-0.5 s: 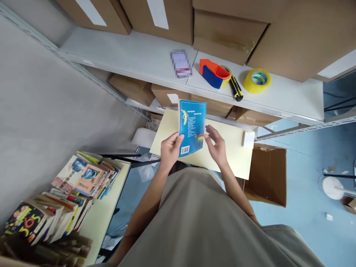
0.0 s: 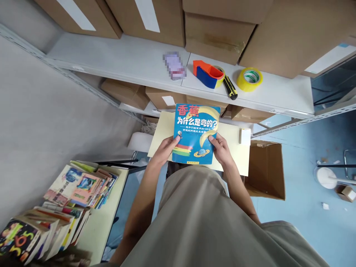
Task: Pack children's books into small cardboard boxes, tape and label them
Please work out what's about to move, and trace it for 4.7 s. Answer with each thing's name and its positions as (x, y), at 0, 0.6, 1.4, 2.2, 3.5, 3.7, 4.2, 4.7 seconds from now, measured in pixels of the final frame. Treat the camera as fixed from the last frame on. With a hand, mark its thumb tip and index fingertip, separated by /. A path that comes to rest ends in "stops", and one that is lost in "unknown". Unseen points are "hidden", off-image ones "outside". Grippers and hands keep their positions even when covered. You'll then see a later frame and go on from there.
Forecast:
blue children's book with banana cover: (196, 133) (186, 127) (179, 139) (186, 139) (184, 141) (186, 143) (176, 141) (168, 127)
left hand: (183, 136)/(185, 136) (187, 149)/(186, 148) (178, 148)/(179, 155) (171, 149)/(169, 145) (168, 140)/(169, 148) (162, 142)/(170, 143) (165, 148)/(166, 145) (154, 138)/(155, 136)
right hand: (209, 136)/(204, 134) (188, 145)/(190, 132) (197, 143)/(198, 130) (196, 147)/(194, 145) (201, 138)/(201, 146) (202, 139)/(197, 140) (179, 145)/(184, 142) (172, 133)/(178, 134)

